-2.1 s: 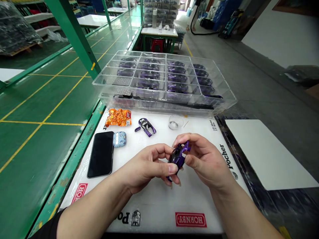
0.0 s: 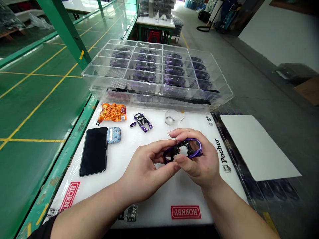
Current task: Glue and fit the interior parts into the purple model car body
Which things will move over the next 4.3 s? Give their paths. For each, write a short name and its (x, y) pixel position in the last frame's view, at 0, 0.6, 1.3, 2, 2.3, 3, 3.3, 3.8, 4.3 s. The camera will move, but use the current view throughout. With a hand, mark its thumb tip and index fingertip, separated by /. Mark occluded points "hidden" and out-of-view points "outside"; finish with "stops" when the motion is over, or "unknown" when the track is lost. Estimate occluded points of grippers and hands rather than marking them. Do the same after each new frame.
purple model car body: (182, 151) (177, 146) (187, 159) (177, 147) (171, 144) (171, 142) stops
left hand: (185, 167)/(183, 144) (184, 158)/(175, 138) (177, 169)/(180, 146) (170, 159)/(165, 132) (166, 152)/(162, 130) (165, 152)/(161, 131) (165, 152)/(160, 130) (164, 151)/(163, 131) (165, 151)/(162, 133)
right hand: (172, 155)/(176, 141) (171, 150)/(171, 135) (176, 173)/(180, 143) (194, 177)/(182, 131) (192, 137)/(184, 135) (193, 129)/(185, 140) (192, 130)/(185, 142) (188, 135)/(182, 124) (188, 138)/(184, 126)

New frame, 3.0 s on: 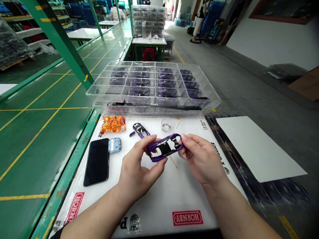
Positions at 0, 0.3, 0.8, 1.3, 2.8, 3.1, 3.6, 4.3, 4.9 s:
left hand: (161, 157)/(155, 138) (161, 157)/(154, 138) (160, 156)/(156, 139) (161, 157)/(156, 141) (161, 157)/(154, 137) (163, 157)/(155, 136) (160, 151)/(153, 134) (161, 156)/(156, 138) (159, 148)/(155, 138)
right hand: (181, 135)/(178, 145) (181, 136)/(178, 147) (178, 140)/(174, 131) (179, 143)/(175, 133) (176, 145)/(173, 134) (177, 145)/(174, 131) (170, 148)/(168, 133) (175, 149)/(175, 133) (173, 148)/(172, 133)

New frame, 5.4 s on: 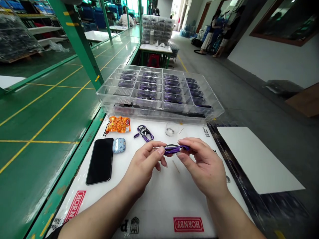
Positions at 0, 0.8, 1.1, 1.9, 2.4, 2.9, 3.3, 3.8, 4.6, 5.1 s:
purple model car body: (174, 149) (173, 150) (173, 150) (172, 151) (167, 146) (171, 148) (172, 149) (174, 150) (173, 149) (171, 149)
left hand: (166, 146)/(167, 148) (168, 148)/(169, 151) (169, 149)/(168, 150) (170, 152)/(165, 149) (169, 155)/(158, 141) (169, 160)/(163, 144) (171, 160)/(163, 145) (171, 162)/(164, 147) (172, 154)/(169, 150) (177, 160)/(174, 154)
right hand: (177, 152)/(177, 142) (177, 152)/(179, 145) (178, 152)/(179, 146) (179, 150)/(178, 145) (175, 152)/(171, 157) (175, 152)/(171, 158) (175, 151)/(173, 161) (176, 153)/(174, 161) (174, 150)/(171, 158) (172, 151)/(170, 161)

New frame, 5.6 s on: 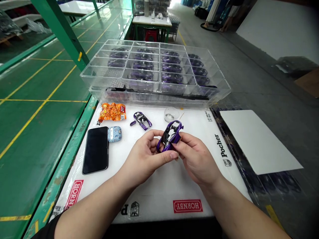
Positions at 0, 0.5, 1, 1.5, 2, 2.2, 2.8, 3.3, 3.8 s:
left hand: (182, 157)/(169, 138) (185, 157)/(168, 139) (178, 149)/(175, 142) (181, 157)/(177, 137) (180, 155)/(179, 140) (177, 149)/(175, 141) (180, 153)/(177, 142) (176, 153)/(175, 138) (171, 150)/(173, 139)
right hand: (170, 138)/(166, 143) (170, 138)/(166, 145) (173, 139)/(174, 149) (173, 142)/(173, 148) (171, 139)/(167, 145) (171, 138)/(167, 146) (179, 132)/(179, 122) (175, 135)/(175, 123) (172, 137)/(174, 124)

